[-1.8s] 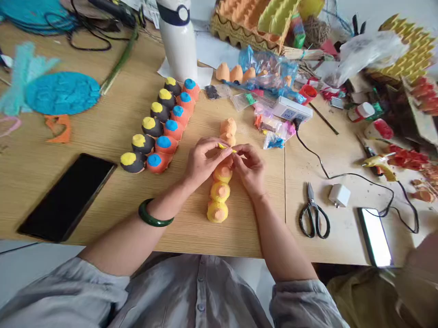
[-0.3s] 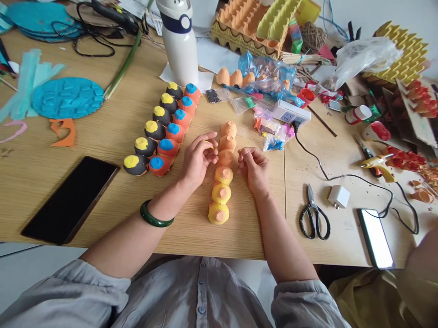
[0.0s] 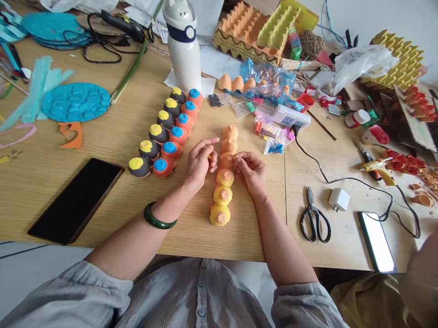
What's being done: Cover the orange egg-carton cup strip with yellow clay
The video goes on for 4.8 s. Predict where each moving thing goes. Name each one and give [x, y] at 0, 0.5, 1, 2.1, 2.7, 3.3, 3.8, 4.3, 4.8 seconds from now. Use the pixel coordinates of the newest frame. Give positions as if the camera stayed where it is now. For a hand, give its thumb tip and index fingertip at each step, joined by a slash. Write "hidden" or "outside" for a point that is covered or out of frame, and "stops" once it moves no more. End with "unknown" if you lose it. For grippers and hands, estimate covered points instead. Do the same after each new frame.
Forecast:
orange egg-carton strip partly covered in yellow clay: [225, 173] [225, 173] [225, 173] [228, 172] [228, 169] [225, 169] [236, 149] [236, 146] [230, 145]
small lump of yellow clay: [209, 158] hidden hidden [212, 165] hidden hidden [209, 167] [211, 164] hidden
left hand: [217, 144]/[218, 141] [216, 144]/[220, 142] [209, 162]/[210, 168] [234, 160]/[236, 155] [233, 156]/[235, 142] [233, 159]/[234, 142] [234, 162]/[228, 133] [234, 161]/[236, 159] [232, 162]/[231, 158]
right hand: [235, 157]/[235, 160] [233, 158]/[233, 164] [233, 159]/[233, 163] [241, 158]/[238, 159] [235, 160]/[232, 160] [233, 161]/[226, 156] [247, 153]/[235, 151] [244, 157]/[238, 149] [235, 164]/[235, 147]

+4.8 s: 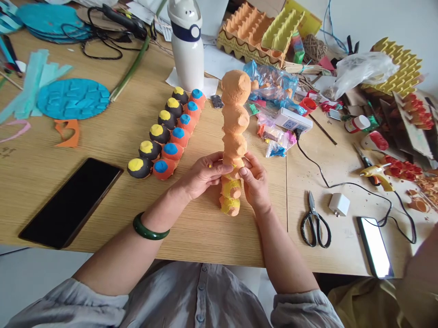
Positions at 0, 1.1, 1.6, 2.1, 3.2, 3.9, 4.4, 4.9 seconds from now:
orange egg-carton strip partly covered in yellow clay: [234, 149] [226, 161] [231, 159] [237, 154] [242, 155] [241, 156] [240, 152] [237, 152]
left hand: [237, 166]/[234, 162] [234, 174]/[223, 170] [233, 165]/[229, 167] [236, 166]/[235, 169] [240, 164]/[244, 150] [243, 173]/[239, 143] [240, 172]/[239, 169] [239, 173]/[237, 171]
right hand: [239, 168]/[238, 150] [238, 166]/[232, 158] [242, 162]/[239, 155] [247, 161]/[244, 154] [245, 158]/[239, 153] [246, 158]/[239, 153] [250, 157]/[247, 151] [248, 161]/[248, 153]

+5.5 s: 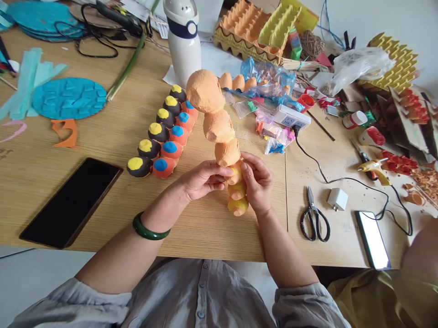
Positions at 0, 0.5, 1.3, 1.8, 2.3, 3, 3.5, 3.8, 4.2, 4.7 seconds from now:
orange egg-carton strip partly covered in yellow clay: [227, 150] [224, 152] [228, 150] [224, 152] [231, 150] [228, 151] [229, 151] [227, 152] [228, 152] [240, 154]
left hand: [234, 173]/[231, 170] [236, 173]/[226, 170] [233, 165]/[225, 170] [238, 172]/[227, 171] [231, 162]/[226, 168] [235, 163]/[223, 172] [234, 162]/[226, 170] [235, 171]/[229, 169] [237, 172]/[231, 168] [233, 163]/[230, 164]
right hand: [242, 164]/[237, 155] [238, 166]/[233, 157] [241, 164]/[236, 154] [238, 165]/[231, 156] [243, 160]/[238, 152] [240, 164]/[233, 154] [241, 160]/[235, 151] [239, 161]/[235, 152] [238, 159]/[235, 150] [248, 154]/[244, 147]

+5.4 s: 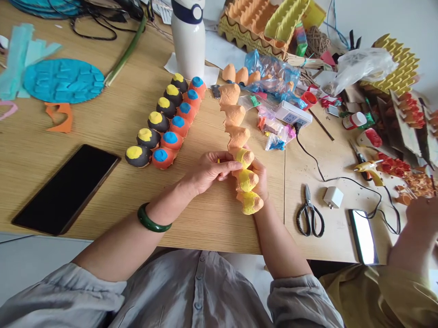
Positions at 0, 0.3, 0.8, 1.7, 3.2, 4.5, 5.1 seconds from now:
left hand: [247, 164]/[237, 166] [246, 164]/[240, 166] [248, 164]/[238, 169] [247, 160]/[234, 170] [245, 157]/[232, 169] [237, 154]/[229, 159] [246, 160]/[232, 165]

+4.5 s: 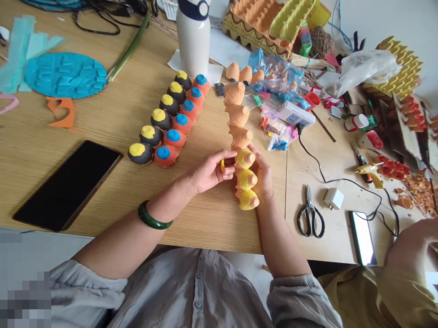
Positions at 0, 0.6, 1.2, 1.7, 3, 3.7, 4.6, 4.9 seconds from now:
orange egg-carton strip partly covered in yellow clay: [243, 148] [240, 144] [242, 145] [241, 145] [243, 147] [241, 149] [235, 153] [232, 157]
small lump of yellow clay: [222, 166] [221, 159] [221, 161] [220, 159] [219, 157] hidden hidden hidden
left hand: [241, 153]/[233, 159] [250, 159]/[235, 164] [252, 161]/[236, 166] [248, 156]/[234, 166] [245, 156]/[238, 164] [240, 147]/[230, 159] unknown

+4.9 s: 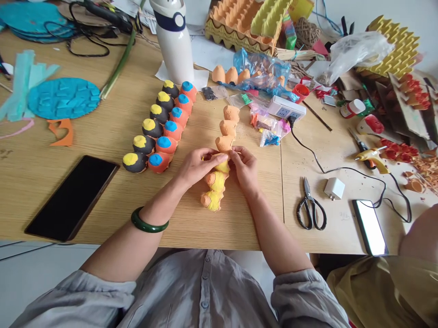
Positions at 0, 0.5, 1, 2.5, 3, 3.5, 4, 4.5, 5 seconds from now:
orange egg-carton strip partly covered in yellow clay: [222, 157] [221, 166] [221, 191] [221, 191] [221, 191] [221, 191] [221, 191] [221, 191] [219, 199]
left hand: [231, 155]/[222, 159] [231, 165]/[213, 158] [214, 177]/[213, 181] [225, 242]/[221, 224] [222, 238]/[222, 232] [221, 240]/[223, 236] [214, 235]/[216, 233] [209, 224]/[208, 216] [214, 233]/[212, 223]
right hand: [229, 147]/[229, 151] [240, 146]/[238, 149] [247, 193]/[241, 189] [218, 238]/[222, 225] [220, 243]/[221, 235] [222, 243]/[219, 240] [220, 249]/[220, 243] [223, 216]/[226, 208] [229, 226]/[232, 210]

